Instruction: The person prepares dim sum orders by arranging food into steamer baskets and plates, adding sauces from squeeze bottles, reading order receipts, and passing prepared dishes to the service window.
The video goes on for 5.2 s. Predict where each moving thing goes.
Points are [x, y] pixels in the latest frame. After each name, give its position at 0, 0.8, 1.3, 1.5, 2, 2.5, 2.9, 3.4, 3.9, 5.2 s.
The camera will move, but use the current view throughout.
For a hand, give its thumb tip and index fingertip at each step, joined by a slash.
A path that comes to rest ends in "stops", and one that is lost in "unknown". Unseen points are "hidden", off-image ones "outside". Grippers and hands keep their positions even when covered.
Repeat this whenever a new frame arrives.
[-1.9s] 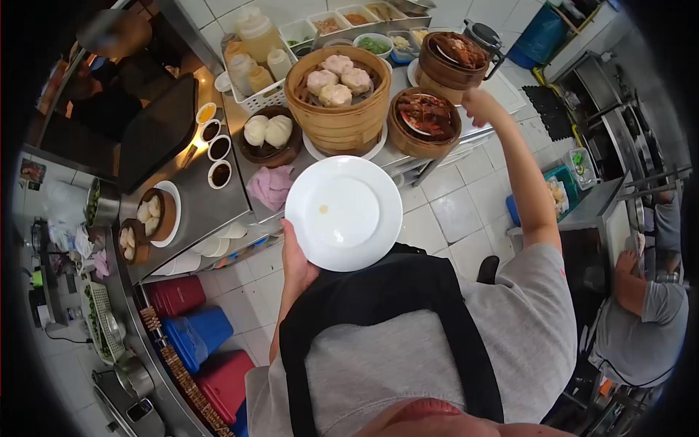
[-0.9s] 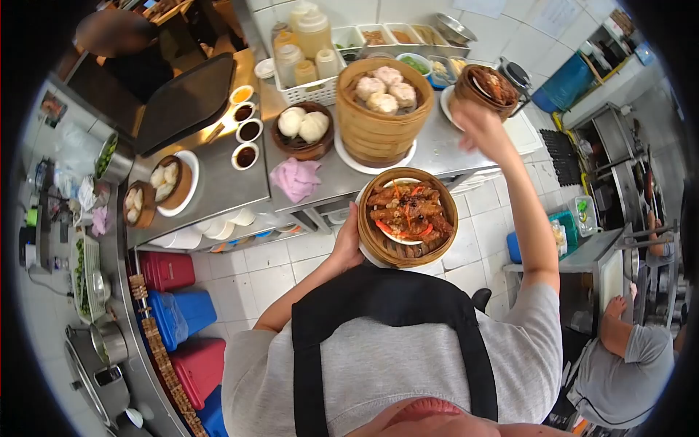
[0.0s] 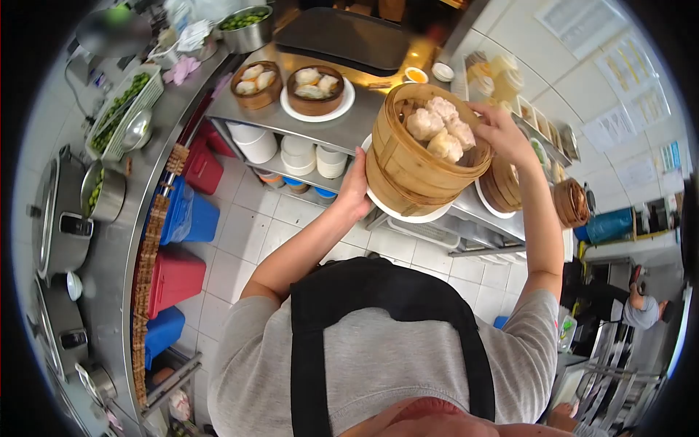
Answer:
white plate: [413, 177] [353, 60] [332, 32] [326, 33] [322, 35] [320, 36] [318, 34] [318, 34] [320, 35] [330, 31]
light bamboo steamer of chicken feet: [415, 178] [356, 60] [333, 30] [327, 31] [323, 32] [320, 31] [319, 32] [320, 32] [321, 33] [325, 27]
bamboo steamer of pork siomai: [433, 137] [364, 27] [334, 7] [327, 12] stops
left hand: [363, 150]/[385, 151] [301, 39]/[326, 40] [302, 4]/[319, 8] [301, 6]/[317, 12] [296, 13]/[297, 21] [297, 35]/[294, 22] [291, 44]/[296, 24] [291, 44]/[295, 24] [289, 45]/[295, 25] [294, 27]/[293, 29]
right hand: [479, 128]/[465, 108] [418, 10]/[393, 21] outside/[358, 8] outside/[352, 10] [347, 3]/[345, 20] [340, 19]/[345, 31] [327, 41]/[342, 25] [330, 45]/[343, 25] [332, 47]/[342, 26] [515, 232]/[511, 228]

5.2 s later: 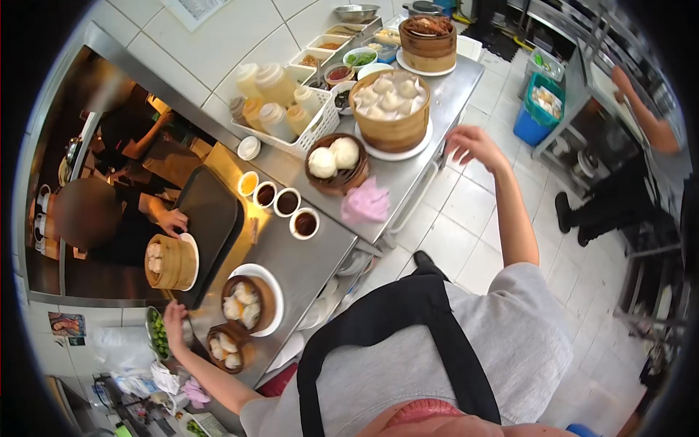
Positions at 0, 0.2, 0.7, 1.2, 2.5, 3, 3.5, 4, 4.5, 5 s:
dark bamboo steamer of chicken feet: [428, 32] [428, 32] [427, 35] [424, 34] [446, 54] [448, 80] [439, 83] stops
left hand: [176, 303]/[176, 300] [190, 264]/[189, 253] [366, 260]/[357, 242] [362, 268]/[350, 254] [370, 136]/[358, 122] [388, 128]/[371, 117] [390, 133]/[375, 122] [384, 127]/[361, 112] [384, 13]/[383, 27] [411, 27]/[414, 54]
right hand: [454, 137]/[447, 138] [434, 82]/[428, 82] [443, 26]/[451, 27] [426, 45]/[419, 33] [468, 73]/[462, 62] [460, 97]/[459, 94] [457, 103]/[457, 100] [471, 93]/[471, 79] [450, 28]/[448, 38] [450, 37]/[445, 38]

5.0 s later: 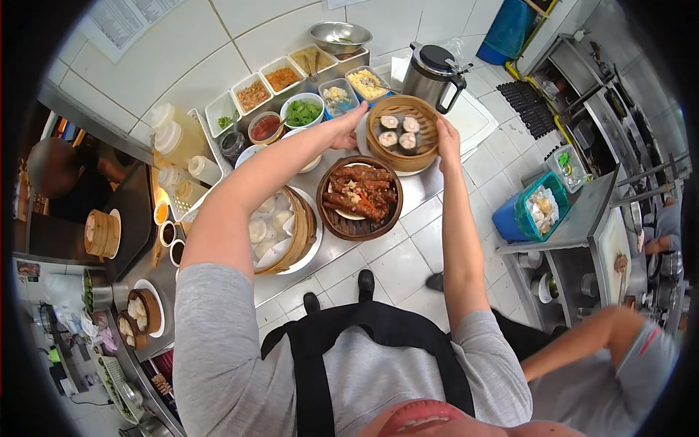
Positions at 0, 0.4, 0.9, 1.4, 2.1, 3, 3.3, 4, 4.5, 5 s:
bamboo steamer of seaweed-wrapped siomai: [403, 132] [431, 130] [419, 55] [128, 197] [150, 315] [148, 292] [146, 291] [146, 295] [129, 292] [100, 244]
white plate: [396, 140] [424, 138] [401, 82] [151, 216] [166, 320] [163, 298] [161, 297] [162, 302] [143, 299] [110, 251]
light bamboo steamer of soup dumplings: [273, 228] [273, 228] [273, 228] [273, 228] [268, 218] [366, 109] [407, 127] [410, 124] [378, 136] [378, 136]
left hand: [371, 98]/[369, 130] [404, 94]/[405, 121] [332, 49]/[350, 54] [103, 250]/[114, 222] [136, 340]/[142, 327] [135, 315]/[141, 302] [134, 318]/[140, 305] [136, 321]/[140, 307] [120, 315]/[124, 302] [94, 265]/[98, 251]
right hand: [438, 120]/[435, 116] [468, 118]/[466, 116] [475, 19]/[453, 28] [81, 162]/[126, 125] [282, 181]/[278, 169] [416, 109]/[421, 108] [447, 134]/[449, 132] [429, 133]/[447, 131] [414, 98]/[434, 95] [188, 201]/[199, 176]

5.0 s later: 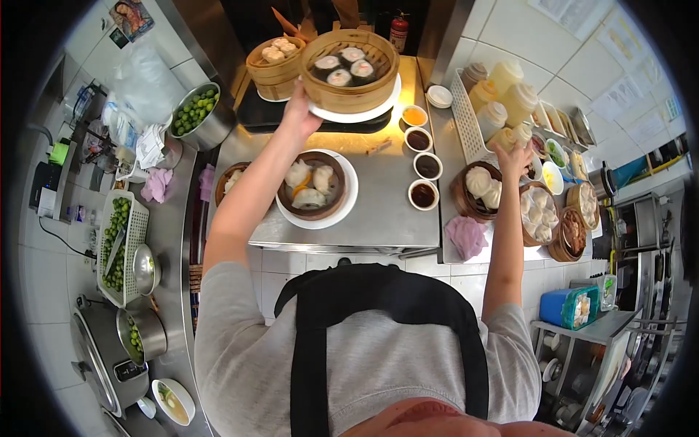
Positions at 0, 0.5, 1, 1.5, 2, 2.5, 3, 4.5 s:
bamboo steamer of seaweed-wrapped siomai: [349, 71] [359, 86] [356, 80] [353, 81] [353, 81] [362, 79] [361, 78] [197, 263]
white plate: [354, 91] [358, 99] [355, 93] [352, 94] [352, 94] [354, 89] [352, 91] [207, 280]
small squeeze bottle of dark sauce: [519, 139] [512, 124] [400, 70] [378, 70] [421, 53] [508, 137] [521, 144] hidden
left hand: [300, 80]/[318, 75] [320, 87]/[335, 87] [317, 82]/[329, 85] [282, 81]/[298, 87] [319, 95]/[318, 95] [323, 85]/[322, 86] [319, 86]/[318, 82] [186, 301]/[183, 293]
right hand: [492, 143]/[514, 138] [503, 112]/[526, 108] [394, 74]/[393, 58] [371, 84]/[368, 64] [417, 42]/[430, 35] [500, 134]/[518, 131] [511, 142]/[529, 133] outside

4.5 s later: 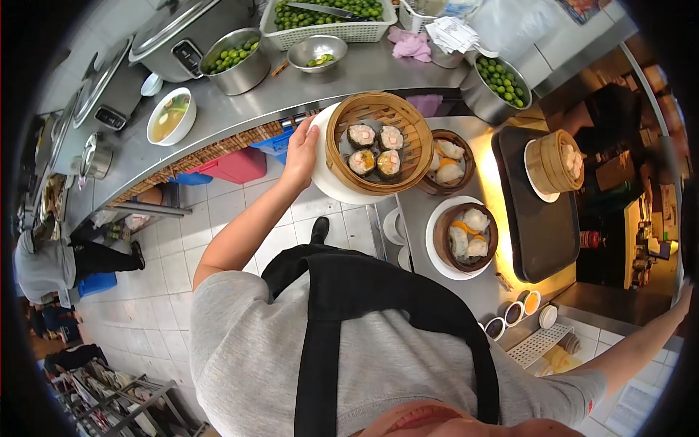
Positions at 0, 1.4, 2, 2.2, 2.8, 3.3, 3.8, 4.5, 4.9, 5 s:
bamboo steamer of seaweed-wrapped siomai: [378, 143] [357, 132] [330, 119] [333, 118] [333, 117] [344, 121] [355, 124] [378, 132] [390, 133] [396, 133]
white plate: [356, 154] [340, 141] [315, 130] [318, 129] [318, 127] [329, 131] [339, 133] [356, 147] [365, 150] [371, 153]
white paper napkin: hidden [387, 132] [333, 229] [339, 142] [333, 142] [332, 142] [374, 140] [647, 224] hidden hidden
left hand: [316, 126]/[321, 117] [315, 115]/[322, 108] [287, 112]/[293, 106] [289, 112]/[295, 105] [292, 111]/[299, 105] [303, 111]/[311, 105] [313, 113]/[321, 107] [327, 114]/[335, 107] [331, 117]/[338, 111] [333, 120]/[337, 113]
right hand: [683, 256]/[684, 252] [399, 145]/[387, 135] [343, 231]/[335, 226] [350, 141]/[347, 128] [347, 141]/[340, 129] [345, 141]/[338, 127] [389, 142]/[380, 124] [655, 234]/[661, 231] unknown

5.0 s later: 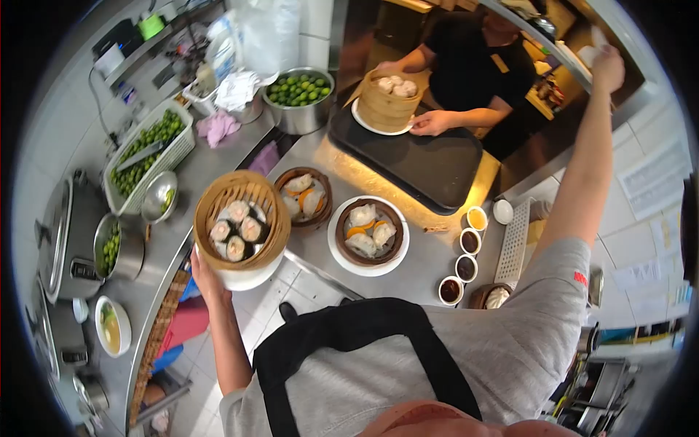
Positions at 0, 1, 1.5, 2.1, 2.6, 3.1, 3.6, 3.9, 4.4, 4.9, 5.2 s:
bamboo steamer of seaweed-wrapped siomai: [241, 221] [369, 296] [423, 324] [452, 308] [464, 294] [466, 294] [471, 294] [473, 296] [477, 300] [476, 284] [478, 277]
white plate: [241, 248] [349, 310] [406, 341] [432, 316] [439, 294] [444, 293] [448, 292] [449, 295] [454, 299] [455, 286] [455, 278]
small squeeze bottle of dark sauce: hidden hidden [547, 289] [553, 284] [528, 354] [521, 349] [540, 355] [543, 353] [534, 334] [531, 344] [546, 344]
left hand: [200, 248]/[200, 239] [329, 287]/[336, 272] [386, 322]/[386, 307] [402, 299]/[405, 283] [419, 260]/[423, 249] [425, 257]/[429, 248] [430, 260]/[435, 251] [431, 262]/[436, 251] [435, 264]/[439, 252] [433, 254]/[440, 245] [432, 247]/[437, 238]
right hand: [601, 49]/[604, 42] [530, 409]/[539, 402] [568, 418]/[580, 420] [542, 274]/[557, 270] [518, 339]/[526, 319] [512, 329]/[510, 316] [530, 337]/[527, 324] [535, 332]/[534, 319] [527, 313]/[526, 297] [522, 324]/[516, 311] [536, 327]/[533, 313]

